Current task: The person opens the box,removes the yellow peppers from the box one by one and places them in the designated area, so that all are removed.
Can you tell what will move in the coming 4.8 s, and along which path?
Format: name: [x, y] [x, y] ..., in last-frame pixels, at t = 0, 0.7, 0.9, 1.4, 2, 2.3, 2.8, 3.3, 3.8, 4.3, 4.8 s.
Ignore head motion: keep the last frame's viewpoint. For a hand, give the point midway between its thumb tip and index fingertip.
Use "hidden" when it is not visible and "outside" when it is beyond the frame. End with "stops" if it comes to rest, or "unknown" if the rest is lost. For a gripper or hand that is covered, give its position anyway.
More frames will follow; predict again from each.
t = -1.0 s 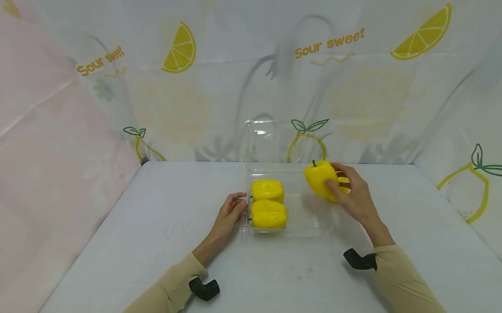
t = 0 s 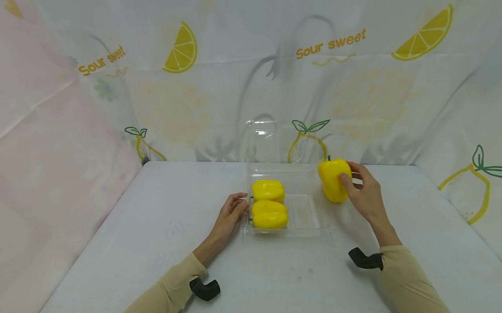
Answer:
yellow bell pepper: [334, 177] [341, 175] [344, 174] [348, 173] [353, 172] [355, 172] [359, 173] [364, 173] [365, 175] [365, 178] [364, 183]
right hand: [341, 169] [347, 167] [350, 167] [356, 166] [362, 166] [365, 166] [369, 166] [373, 167] [375, 169] [376, 172] [373, 175]

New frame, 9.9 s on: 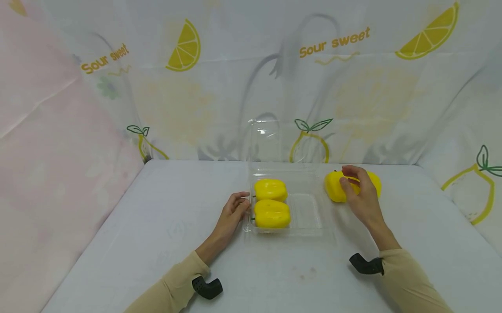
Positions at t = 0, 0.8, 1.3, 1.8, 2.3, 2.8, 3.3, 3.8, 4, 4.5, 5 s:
right hand: [339, 173] [319, 183] [305, 193] [296, 201] [285, 207] [278, 211] [273, 212] [268, 215] [267, 215] [269, 214] [269, 211]

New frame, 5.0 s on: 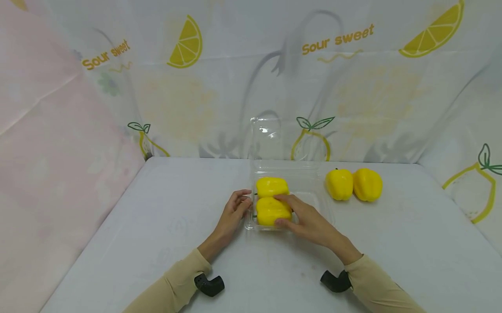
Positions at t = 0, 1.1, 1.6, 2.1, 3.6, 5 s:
yellow bell pepper: [274, 212] [275, 211] [276, 211] [278, 210] [293, 201] [306, 199]
right hand: [271, 209] [273, 207] [274, 208] [276, 207] [288, 202] [299, 199]

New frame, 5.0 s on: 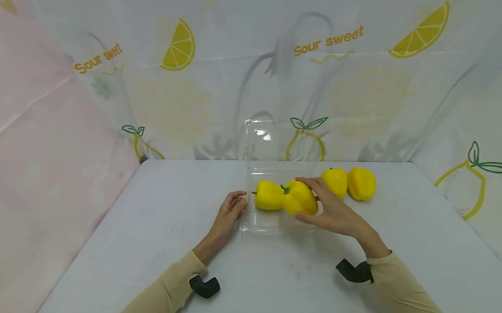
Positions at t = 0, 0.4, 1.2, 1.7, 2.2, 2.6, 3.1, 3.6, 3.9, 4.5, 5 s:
yellow bell pepper: [300, 199] [303, 197] [311, 194] [316, 193] [321, 193] [325, 192] [329, 193] [336, 192] [340, 194] [347, 200] [348, 202]
right hand: [292, 199] [296, 197] [306, 190] [311, 187] [315, 187] [320, 186] [324, 186] [330, 185] [335, 186] [342, 192] [343, 194]

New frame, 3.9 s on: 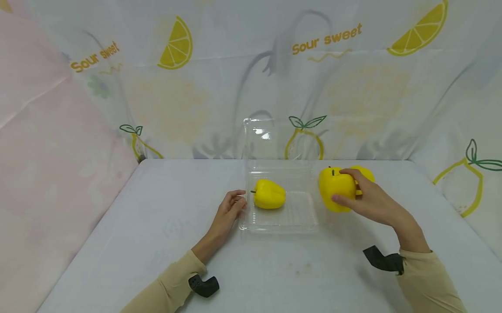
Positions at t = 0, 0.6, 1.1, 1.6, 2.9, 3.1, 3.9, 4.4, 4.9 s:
yellow bell pepper: [339, 192] [345, 199] [346, 201] [347, 204] [345, 209] stops
right hand: [334, 185] [340, 191] [342, 193] [342, 196] [339, 200] stops

